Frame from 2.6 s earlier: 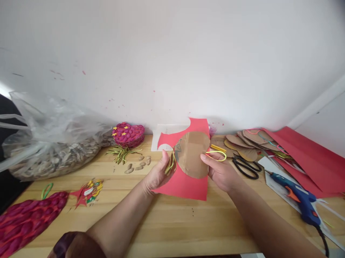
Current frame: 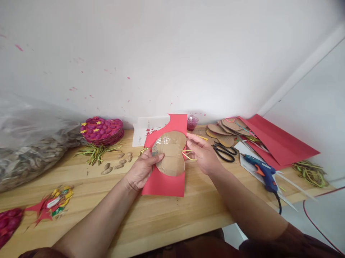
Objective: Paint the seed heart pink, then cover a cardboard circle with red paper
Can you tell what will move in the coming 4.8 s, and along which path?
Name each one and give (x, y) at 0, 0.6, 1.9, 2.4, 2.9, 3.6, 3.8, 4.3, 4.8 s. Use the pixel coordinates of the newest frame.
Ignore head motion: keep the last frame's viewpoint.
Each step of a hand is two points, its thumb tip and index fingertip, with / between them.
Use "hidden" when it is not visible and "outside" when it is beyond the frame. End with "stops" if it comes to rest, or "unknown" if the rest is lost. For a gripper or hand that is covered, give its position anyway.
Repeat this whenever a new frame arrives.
cardboard circle with yellow loop: (170, 153) (167, 149) (175, 154) (180, 152) (180, 151) (172, 158) (171, 158) (172, 159) (174, 158)
red paper with curved cutouts: (167, 158) (164, 155) (164, 169) (166, 169) (167, 166) (165, 161) (166, 158) (168, 158) (171, 154)
left hand: (166, 155)/(165, 144) (164, 152)/(162, 146) (152, 140)/(169, 140) (161, 152)/(163, 150) (163, 152)/(162, 145) (166, 154)/(169, 152) (167, 154)/(170, 152) (169, 155)/(173, 151) (165, 154)/(170, 151)
right hand: (186, 141)/(183, 135) (180, 147)/(179, 145) (176, 151)/(174, 144) (179, 148)/(174, 142) (179, 147)/(175, 141) (174, 154)/(173, 146) (173, 156)/(171, 147) (180, 151)/(175, 148) (183, 148)/(179, 147)

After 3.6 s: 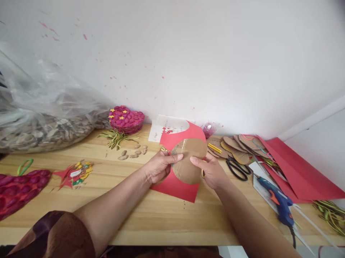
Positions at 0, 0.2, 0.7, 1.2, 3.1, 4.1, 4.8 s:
cardboard circle with yellow loop: (189, 161) (188, 161) (190, 162) (193, 162) (184, 143) (176, 141) (181, 146)
red paper with curved cutouts: (182, 162) (184, 160) (186, 160) (190, 157) (179, 144) (181, 142) (192, 152)
left hand: (185, 156)/(186, 154) (186, 156)/(187, 155) (187, 158)/(189, 155) (186, 156)/(189, 154) (184, 143)/(187, 146) (180, 140)/(180, 144) (182, 149)/(182, 143)
right hand: (192, 158)/(190, 150) (191, 159)/(189, 150) (200, 156)/(195, 152) (203, 153)/(197, 152) (202, 146)/(192, 141) (188, 150)/(182, 157) unknown

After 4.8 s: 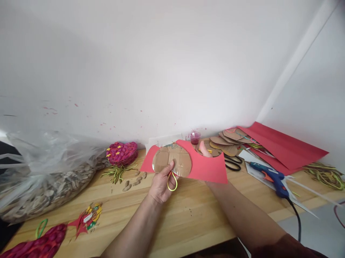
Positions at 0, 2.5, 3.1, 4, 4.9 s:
cardboard circle with yellow loop: (172, 160) (167, 157) (162, 154) (120, 131) (148, 146)
red paper with curved cutouts: (182, 161) (169, 158) (162, 153) (120, 131) (140, 145)
black scissors: (231, 161) (231, 161) (225, 160) (162, 178) (177, 160)
left hand: (173, 162)/(172, 156) (170, 160)/(164, 152) (163, 156)/(157, 147) (123, 131)/(111, 125) (149, 143)/(149, 141)

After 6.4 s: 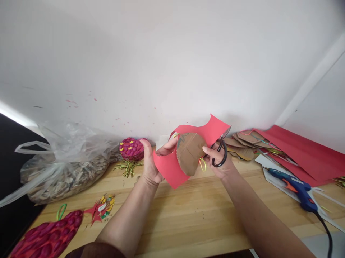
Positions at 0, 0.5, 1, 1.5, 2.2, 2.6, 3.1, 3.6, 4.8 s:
cardboard circle with yellow loop: (191, 153) (189, 155) (188, 155) (188, 156) (186, 158) (184, 161) (183, 162) (183, 161) (180, 154)
red paper with curved cutouts: (188, 150) (184, 155) (184, 156) (183, 156) (185, 155) (184, 157) (183, 157) (182, 155) (177, 152)
black scissors: (221, 148) (215, 150) (213, 150) (212, 150) (216, 151) (216, 152) (216, 152) (215, 151) (209, 153)
left hand: (142, 138)/(179, 138) (160, 138)/(176, 140) (169, 143)/(178, 140) (174, 148)/(177, 143) (174, 146)/(182, 146) (181, 157)/(185, 153) (182, 159)/(183, 152) (181, 157)/(181, 151) (180, 150)/(176, 146)
right hand: (202, 148)/(204, 140) (200, 150)/(205, 145) (199, 150)/(203, 143) (198, 151)/(202, 143) (198, 152)/(202, 147) (196, 154)/(202, 150) (196, 154)/(200, 151) (195, 154)/(202, 152) (192, 154)/(193, 155)

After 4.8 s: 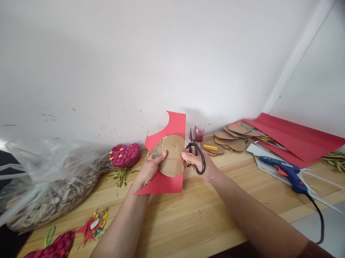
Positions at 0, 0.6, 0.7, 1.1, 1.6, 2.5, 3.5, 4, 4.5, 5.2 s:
cardboard circle with yellow loop: (170, 156) (171, 167) (170, 167) (169, 167) (165, 163) (169, 165) (169, 165) (168, 165) (166, 164) (164, 164)
red paper with curved cutouts: (167, 153) (168, 164) (167, 164) (167, 163) (161, 162) (166, 166) (166, 166) (165, 165) (163, 165) (161, 163)
black scissors: (195, 151) (198, 151) (198, 151) (197, 152) (200, 145) (190, 163) stops
left hand: (169, 151)/(167, 148) (168, 162)/(167, 156) (168, 162)/(167, 156) (168, 162)/(167, 156) (161, 159)/(159, 155) (166, 159)/(160, 157) (166, 159)/(160, 158) (165, 159)/(161, 158) (163, 158)/(158, 156) (162, 159)/(160, 155)
right hand: (181, 154)/(184, 155) (182, 155)/(186, 153) (182, 155)/(186, 153) (182, 155)/(188, 156) (184, 150)/(187, 148) (181, 161)/(187, 169) (182, 161)/(188, 169) (181, 162)/(191, 169) (181, 162)/(194, 168) (182, 164)/(194, 168)

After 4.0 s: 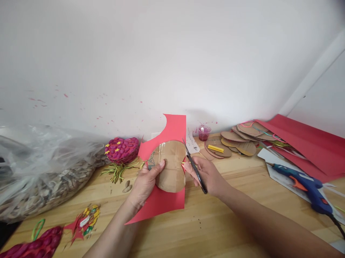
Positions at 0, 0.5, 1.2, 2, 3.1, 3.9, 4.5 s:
black scissors: (194, 166) (195, 167) (195, 168) (196, 168) (199, 168) (203, 168) (203, 170)
left hand: (165, 159)/(160, 156) (163, 158)/(158, 154) (161, 159)/(159, 153) (159, 159)/(159, 154) (158, 162)/(159, 155) (158, 163)/(161, 157) (161, 165)/(163, 158)
right hand: (183, 165)/(194, 173) (183, 164)/(197, 173) (183, 167)/(197, 173) (184, 169)/(198, 173) (188, 170)/(199, 172) (192, 171)/(205, 171) (192, 172)/(203, 172)

